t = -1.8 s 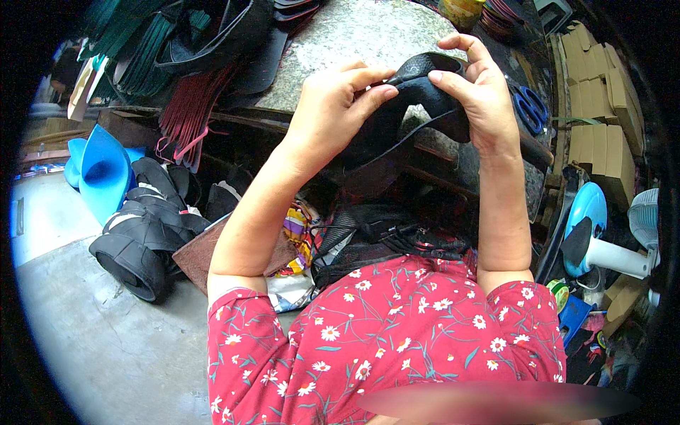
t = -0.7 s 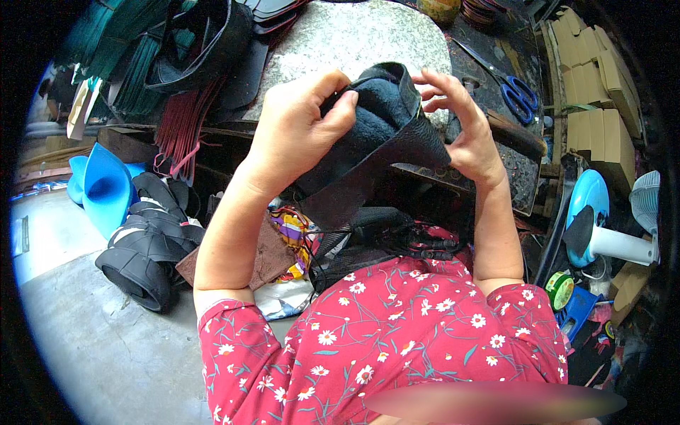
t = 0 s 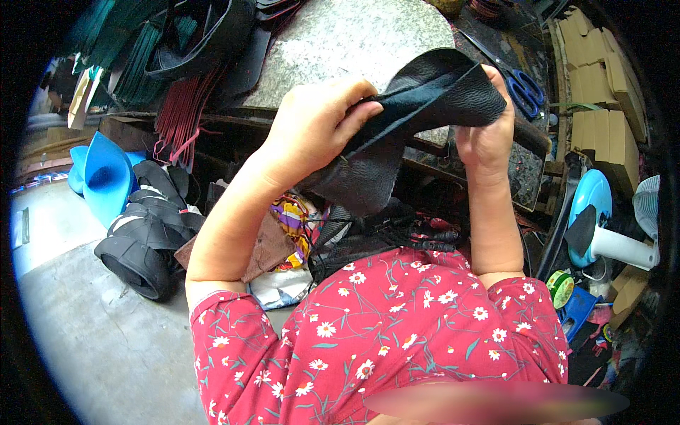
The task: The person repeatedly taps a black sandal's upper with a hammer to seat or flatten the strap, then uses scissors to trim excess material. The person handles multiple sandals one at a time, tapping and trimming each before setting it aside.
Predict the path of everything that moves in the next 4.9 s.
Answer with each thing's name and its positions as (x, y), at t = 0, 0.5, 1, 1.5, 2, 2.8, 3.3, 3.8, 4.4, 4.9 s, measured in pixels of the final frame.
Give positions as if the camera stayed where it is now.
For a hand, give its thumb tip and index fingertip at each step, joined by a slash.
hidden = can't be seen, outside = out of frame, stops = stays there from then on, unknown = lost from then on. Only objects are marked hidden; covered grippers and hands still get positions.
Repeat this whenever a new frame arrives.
black leather shoe upper: (409, 117) (405, 138) (402, 119) (423, 122) (434, 111) (441, 101) (415, 80) (446, 79) (404, 91) (387, 75)
left hand: (375, 111)/(370, 93) (377, 112)/(375, 102) (374, 101)/(367, 93) (385, 105)/(381, 93) (394, 98)/(386, 91) (424, 76)/(410, 80) outside (383, 13)/outside (379, 87)/(383, 73) (333, 48)/(342, 38)
right hand: (480, 83)/(470, 69) (475, 87)/(449, 76) (453, 85)/(455, 57) (480, 79)/(472, 70) (468, 73)/(457, 67) (462, 69)/(450, 58) (450, 64)/(418, 54) (484, 50)/(474, 40) (471, 86)/(462, 35) (444, 101)/(453, 93)

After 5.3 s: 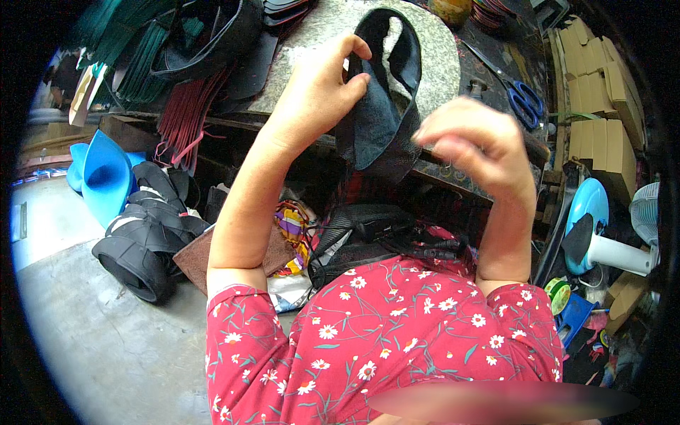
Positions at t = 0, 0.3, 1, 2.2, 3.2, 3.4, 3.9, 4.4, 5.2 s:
black leather shoe upper: (382, 106) (426, 153) (416, 139) (434, 137) (472, 141) (409, 86) (402, 104) (395, 129) (403, 137)
left hand: (363, 77)/(365, 55) (409, 105)/(412, 48) (399, 95)/(403, 107) (412, 120)/(405, 105) (424, 137)/(444, 113) (407, 90)/(395, 73) (372, 99)/(365, 74) (383, 102)/(374, 85) (387, 118)/(389, 103)
right hand: (437, 149)/(428, 138) (456, 121)/(452, 81) (459, 116)/(447, 96) (453, 125)/(452, 100) (451, 132)/(423, 113) (510, 73)/(498, 54) (409, 72)/(402, 59) (396, 91)/(391, 73) (451, 115)/(445, 110)

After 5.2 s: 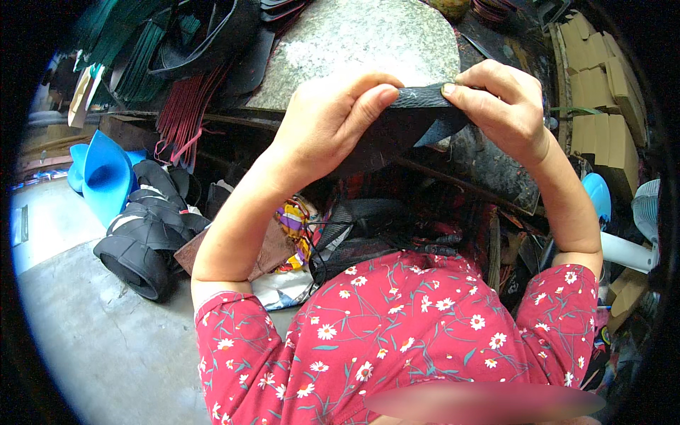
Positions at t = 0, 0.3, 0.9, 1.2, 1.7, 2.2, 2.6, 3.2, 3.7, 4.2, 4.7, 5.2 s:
black leather shoe upper: (409, 119) (415, 122) (424, 124) (419, 111) (425, 109) (383, 93) (371, 108) (421, 113) (408, 138) (416, 139) (421, 139) (424, 135)
left hand: (392, 99)/(393, 86) (395, 112)/(388, 98) (410, 109)/(407, 98) (396, 101)/(395, 95) (405, 105)/(396, 92) (362, 100)/(360, 84) (353, 99)/(345, 65) (391, 109)/(388, 94) (395, 126)/(390, 103) (401, 124)/(392, 116) (406, 119)/(401, 106) (416, 129)/(406, 114)
right hand: (458, 97)/(452, 91) (461, 98)/(461, 91) (459, 106)/(457, 99) (461, 89)/(455, 69) (472, 95)/(468, 77) (401, 156)/(404, 145) (422, 85)/(415, 63) (450, 70)/(446, 56) (425, 101)/(425, 88) (430, 105)/(430, 95) (435, 107)/(435, 100) (439, 102)/(443, 93)

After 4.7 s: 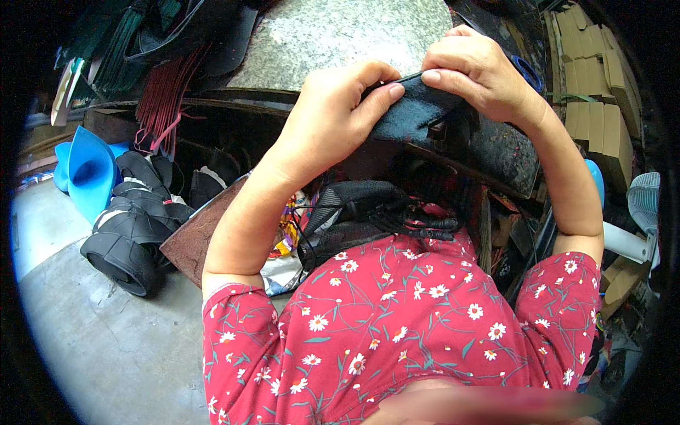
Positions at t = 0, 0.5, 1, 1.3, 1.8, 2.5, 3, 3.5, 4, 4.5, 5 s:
black leather shoe upper: (414, 115) (418, 110) (418, 114) (421, 113) (415, 88) (401, 118) (384, 125) (390, 129) (406, 113) (403, 120) (389, 119)
hammer with wooden handle: (503, 105) (503, 105) (503, 105) (503, 105) (503, 105) (503, 105) (503, 105) (503, 105) (511, 78) (443, 59) (441, 59)
left hand: (398, 92)/(392, 79) (409, 103)/(398, 86) (397, 97)/(393, 88) (389, 74)/(400, 80) (385, 38)/(440, 19) (389, 84)/(397, 45) (383, 76)/(375, 66) (388, 88)/(389, 82) (384, 90)/(393, 78) (383, 90)/(392, 78) (368, 97)/(349, 83)
right hand: (430, 80)/(430, 73) (435, 75)/(439, 65) (430, 82)/(430, 68) (430, 65)/(425, 56) (451, 3)/outside (440, 78)/(439, 81) (423, 103)/(409, 84) (421, 102)/(406, 82) (509, 94)/(512, 74) (458, 76)/(450, 47) (456, 79)/(450, 48)

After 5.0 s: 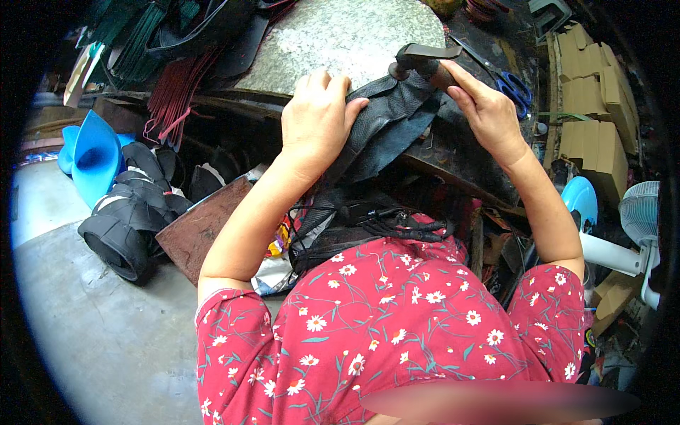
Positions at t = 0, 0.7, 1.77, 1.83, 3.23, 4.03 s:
black leather shoe upper: (385, 125) (376, 118) (379, 117) (381, 118) (370, 68) (378, 107)
hammer with wooden handle: (433, 67) (478, 39) (483, 105) (485, 115) (479, 129) (479, 129)
blue-handled scissors: (499, 79) (499, 79) (499, 79) (499, 79) (472, 80) hidden
left hand: (365, 103)/(348, 89) (354, 92)/(361, 82) (360, 86)/(351, 77) (367, 89)/(355, 76) (363, 52)/(350, 29) (379, 56)/(368, 40)
right hand: (450, 89)/(445, 59) (478, 65)/(470, 35) (486, 115)/(478, 91) (500, 128)/(493, 105) (476, 108)/(500, 81) (417, 62)/(420, 73)

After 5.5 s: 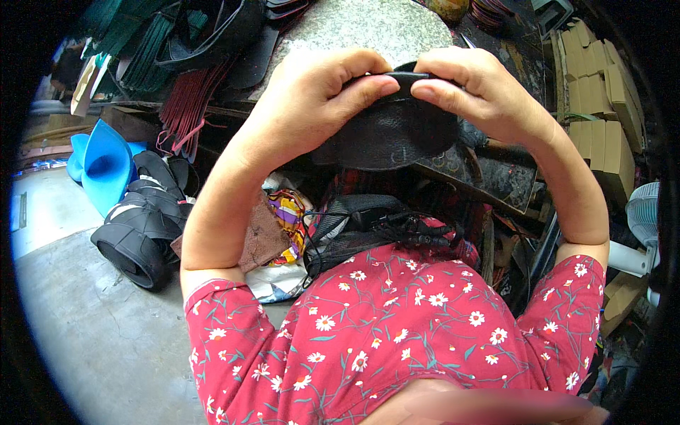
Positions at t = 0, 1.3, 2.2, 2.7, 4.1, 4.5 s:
black leather shoe upper: (393, 127) (412, 121) (411, 98) (428, 48) (387, 64) (385, 57)
hammer with wooden handle: (489, 146) (489, 146) (489, 146) (489, 146) (494, 61) (433, 104)
left hand: (396, 86)/(381, 77) (402, 88)/(381, 83) (393, 75)/(396, 73) (357, 9)/outside (367, 49)/(342, 19) (363, 48)/(342, 22)
right hand: (422, 96)/(432, 94) (437, 85)/(448, 80) (418, 73)/(424, 66) (442, 21)/(421, 7) (482, 89)/(477, 65) (454, 104)/(451, 74)

